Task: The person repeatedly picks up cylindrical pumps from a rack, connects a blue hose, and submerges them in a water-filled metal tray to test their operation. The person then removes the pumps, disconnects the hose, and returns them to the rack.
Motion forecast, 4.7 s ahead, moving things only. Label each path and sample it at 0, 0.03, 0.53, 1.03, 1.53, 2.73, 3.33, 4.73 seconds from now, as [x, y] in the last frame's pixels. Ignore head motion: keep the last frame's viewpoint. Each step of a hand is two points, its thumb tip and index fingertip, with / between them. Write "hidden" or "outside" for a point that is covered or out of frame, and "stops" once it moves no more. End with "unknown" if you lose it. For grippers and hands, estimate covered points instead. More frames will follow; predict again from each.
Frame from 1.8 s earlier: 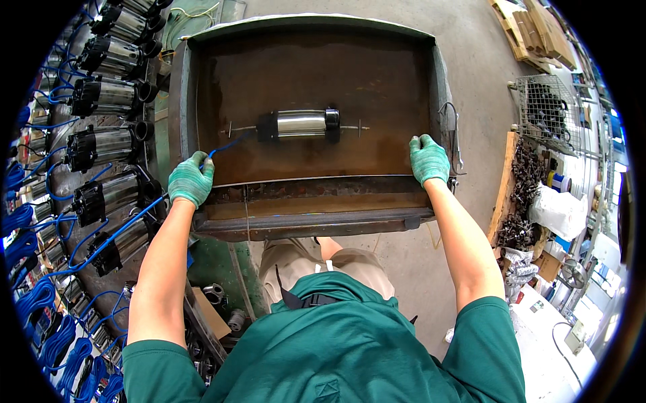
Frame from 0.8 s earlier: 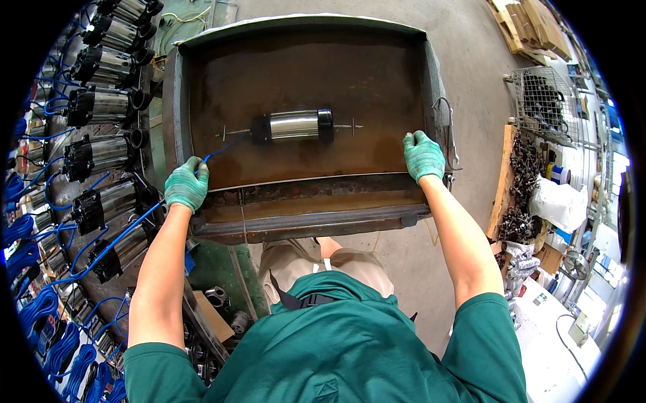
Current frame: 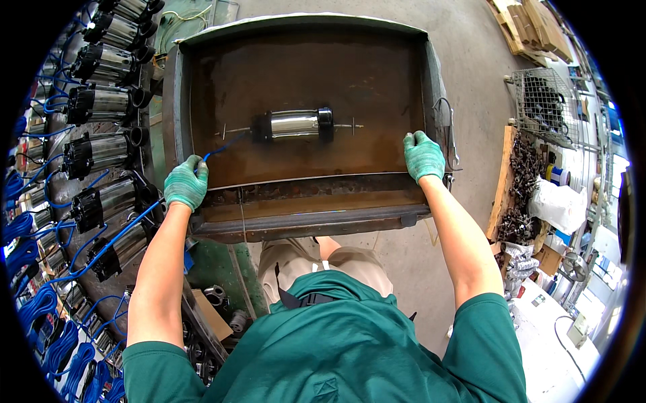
steel and black pump with blue cable: [293, 125] [293, 125] [293, 125] [293, 125] [293, 125] [293, 125] [315, 121] [299, 135]
metal T-handle plug rod: [348, 125] [348, 125] [348, 125] [348, 125] [348, 125] [348, 125] [351, 126] [334, 144]

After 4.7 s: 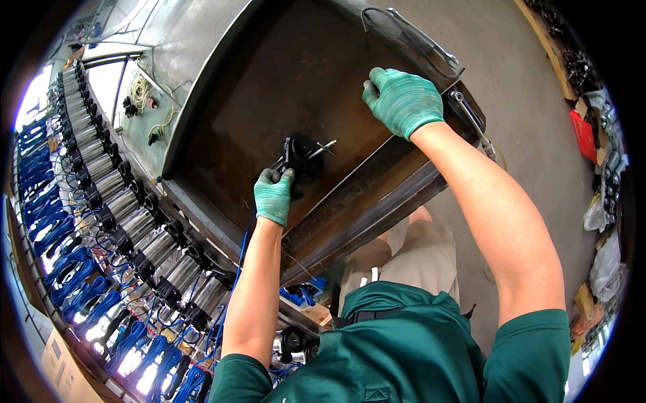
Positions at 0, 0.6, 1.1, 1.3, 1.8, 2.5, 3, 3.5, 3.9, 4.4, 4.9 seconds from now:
steel and black pump with blue cable: [295, 161] [247, 211] [271, 267] [299, 251] [318, 245] stops
metal T-handle plug rod: hidden [208, 256] [233, 327] [249, 315] [269, 311] [282, 278] [284, 273] [282, 277] [276, 287] stops
metal T-handle plug rod: [323, 149] [284, 207] [335, 208] [373, 194] [383, 187] hidden hidden hidden hidden hidden hidden
left hand: [292, 169]/[281, 181] [248, 235]/[240, 250] [306, 274]/[291, 283] [343, 263]/[329, 264] [353, 266]/[338, 259] [281, 281]/[275, 276] [274, 265]/[278, 261] [276, 269]/[285, 265] [284, 281]/[273, 273] [289, 281]/[276, 270] [272, 271]/[281, 263]
right hand: [371, 83]/[380, 84] [331, 135]/[333, 115] [340, 218]/[336, 209] [371, 207]/[367, 205] [385, 198]/[380, 196] [335, 229]/[323, 217] [334, 227]/[326, 216] [331, 228]/[326, 218] stops

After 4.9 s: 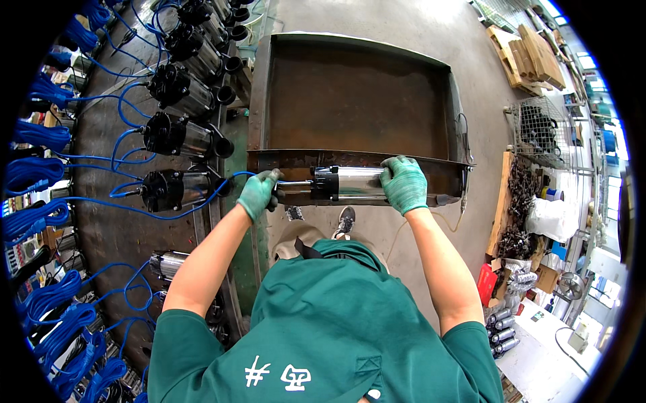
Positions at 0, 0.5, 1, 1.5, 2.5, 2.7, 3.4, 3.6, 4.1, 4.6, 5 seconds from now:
steel and black pump with blue cable: [353, 183] [353, 183] [352, 183] [353, 183] [346, 178] [348, 179] [349, 180] [351, 179] [340, 178] [340, 177] [345, 179]
metal T-handle plug rod: [291, 183] [290, 183] [272, 170] [263, 162] stops
metal T-handle plug rod: hidden hidden hidden hidden [399, 187] [407, 189] [407, 189] [404, 186] [413, 190] [407, 188] [420, 182]
left hand: [280, 173]/[282, 177] [274, 175]/[278, 176] [251, 163]/[257, 181] [239, 182]/[236, 170] [321, 203]/[316, 163] [324, 203]/[318, 163] [307, 194]/[299, 166] [292, 191]/[285, 169] [264, 208]/[258, 213] [270, 201]/[266, 208] [273, 195]/[272, 204]
right hand: [387, 169]/[387, 165] [386, 170]/[387, 165] [386, 169]/[386, 164] [383, 168]/[385, 164] [402, 189]/[403, 186] [397, 188]/[401, 195] [404, 187]/[394, 173] [406, 193]/[397, 177] [413, 176]/[402, 187] [403, 194]/[393, 184] [418, 182]/[413, 176]

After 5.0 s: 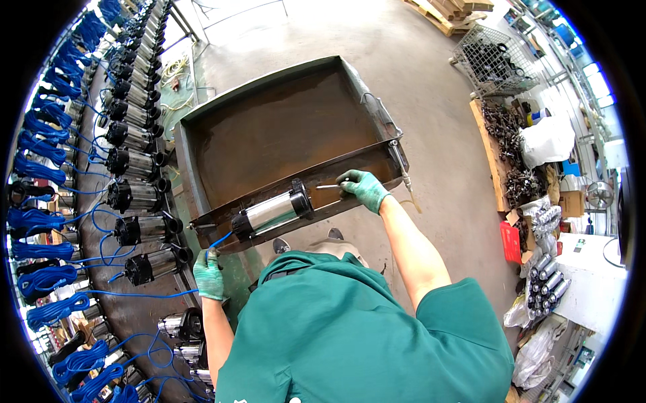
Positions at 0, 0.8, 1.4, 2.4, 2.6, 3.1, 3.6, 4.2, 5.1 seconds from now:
steel and black pump with blue cable: [272, 214] [325, 182] [318, 185] [285, 210] [268, 215] [323, 185] [332, 181] [240, 230] [170, 294]
metal T-handle plug rod: [332, 186] [401, 163] stops
left hand: [213, 250]/[217, 256] [241, 220]/[247, 220] [249, 226]/[255, 224] [185, 245]/[197, 250] [199, 248]/[207, 252] [231, 218]/[242, 224] [247, 218]/[252, 222] [167, 285]/[179, 281] [148, 307]/[147, 309]
right hand: [343, 184]/[337, 181] [402, 175]/[405, 171] [365, 175]/[364, 169] [327, 184]/[339, 175] [291, 200]/[306, 186] [351, 177]/[357, 175] [356, 177]/[358, 167] [287, 194]/[275, 195] [174, 297]/[166, 285]

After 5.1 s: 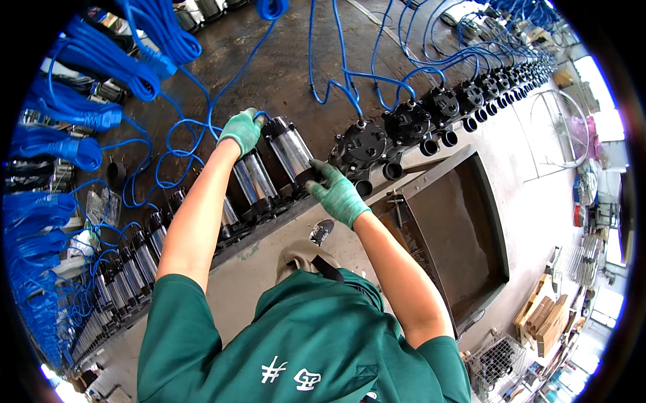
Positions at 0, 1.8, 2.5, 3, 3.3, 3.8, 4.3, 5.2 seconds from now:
steel and black pump with blue cable: [357, 151] [410, 275] [406, 264] [404, 260] [405, 259] [406, 260] stops
metal T-handle plug rod: [447, 348] [447, 348] [440, 345] [446, 336] [434, 322] [427, 313] [435, 323] [426, 311]
left hand: [263, 118]/[255, 113] [387, 223]/[379, 232] [400, 261]/[393, 235] stops
right hand: [312, 184]/[318, 162] [432, 300]/[440, 295] [426, 343]/[429, 346] [436, 336]/[437, 331] [425, 316]/[425, 310] [427, 305]/[420, 303] [432, 315]/[422, 309] [427, 302]/[419, 302]

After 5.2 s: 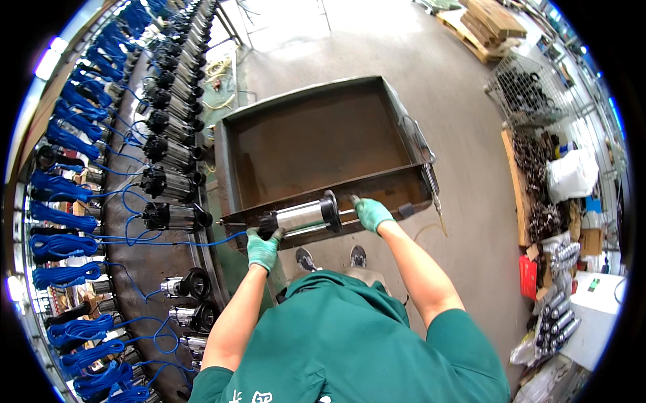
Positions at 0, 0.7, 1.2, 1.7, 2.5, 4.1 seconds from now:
left hand: [282, 230]/[259, 228] [286, 231]/[265, 228] [286, 231]/[266, 229] [286, 229]/[267, 228] [285, 231]/[265, 230] [247, 240]/[267, 234]
right hand: [352, 201]/[358, 206] [359, 201]/[357, 207] [363, 205]/[357, 199] [357, 200]/[353, 204] [361, 217]/[358, 199] unknown

